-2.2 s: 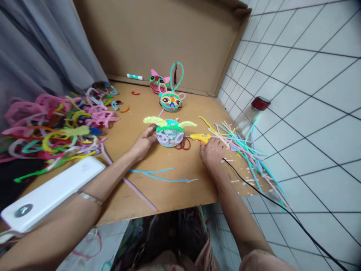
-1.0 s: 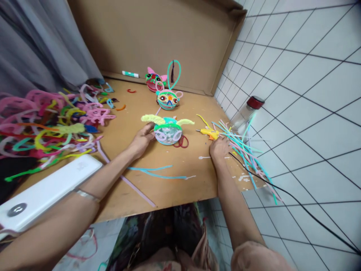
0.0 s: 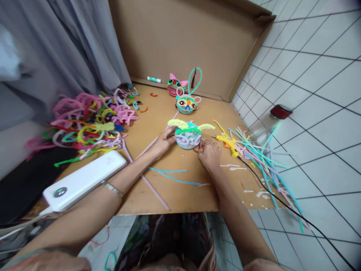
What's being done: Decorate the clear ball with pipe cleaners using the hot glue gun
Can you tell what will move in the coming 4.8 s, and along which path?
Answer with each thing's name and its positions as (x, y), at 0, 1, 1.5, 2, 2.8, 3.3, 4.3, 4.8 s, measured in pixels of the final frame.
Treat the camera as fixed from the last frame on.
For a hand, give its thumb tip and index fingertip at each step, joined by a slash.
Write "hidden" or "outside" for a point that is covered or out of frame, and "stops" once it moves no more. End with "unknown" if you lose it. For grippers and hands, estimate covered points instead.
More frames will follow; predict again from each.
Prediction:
left hand: (181, 137)/(180, 127) (180, 136)/(182, 126) (180, 139)/(182, 126) (180, 136)/(182, 126) (178, 138)/(178, 124) (180, 140)/(174, 122) (184, 142)/(174, 123) unknown

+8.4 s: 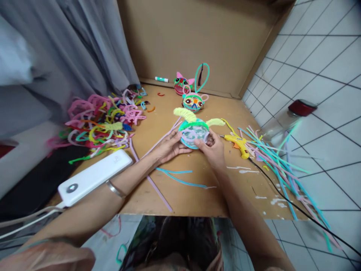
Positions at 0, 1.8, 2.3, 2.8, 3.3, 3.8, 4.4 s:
left hand: (184, 133)/(186, 130) (185, 136)/(187, 130) (184, 136)/(187, 130) (185, 135)/(186, 128) (184, 136)/(185, 127) (186, 135)/(183, 120) (191, 143)/(182, 118)
right hand: (194, 141)/(203, 129) (198, 143)/(197, 135) unknown

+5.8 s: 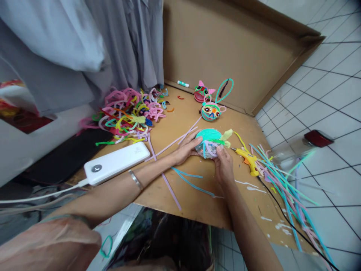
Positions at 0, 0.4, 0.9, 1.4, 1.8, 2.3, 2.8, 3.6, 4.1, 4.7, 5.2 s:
left hand: (204, 138)/(206, 131) (204, 141)/(207, 132) (203, 141)/(207, 136) (199, 137)/(202, 129) (197, 141)/(199, 136) (194, 147)/(197, 140) (200, 152)/(200, 143) (200, 149)/(198, 143) (192, 147)/(194, 140) (198, 146)/(200, 136) (199, 143)/(201, 134)
right hand: (217, 146)/(213, 144) (215, 147)/(212, 144) (216, 146)/(213, 143) (217, 147)/(210, 145) (205, 152)/(214, 143) (205, 151)/(215, 142) (206, 151)/(214, 144) (208, 150)/(216, 144) stops

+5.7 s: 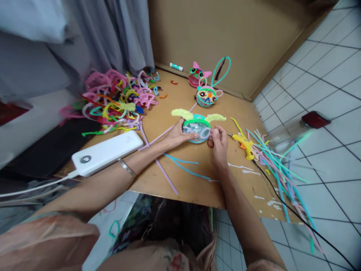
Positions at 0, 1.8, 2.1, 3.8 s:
clear ball decorated with teal, green and lavender pipe cleaners and yellow ears: (196, 129) (199, 131) (200, 129) (205, 128)
left hand: (198, 136)/(193, 120) (201, 140)/(195, 121) (201, 137)/(196, 119) (201, 134)/(200, 119)
right hand: (215, 130)/(213, 128) (209, 140)/(213, 133) (207, 138)/(211, 131) (203, 135)/(209, 125)

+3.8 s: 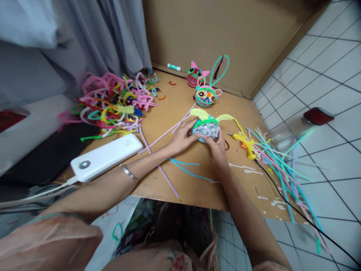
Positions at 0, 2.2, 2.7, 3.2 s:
right hand: (204, 136)/(210, 125) (207, 136)/(215, 127) (206, 137)/(215, 131) (209, 137)/(218, 132)

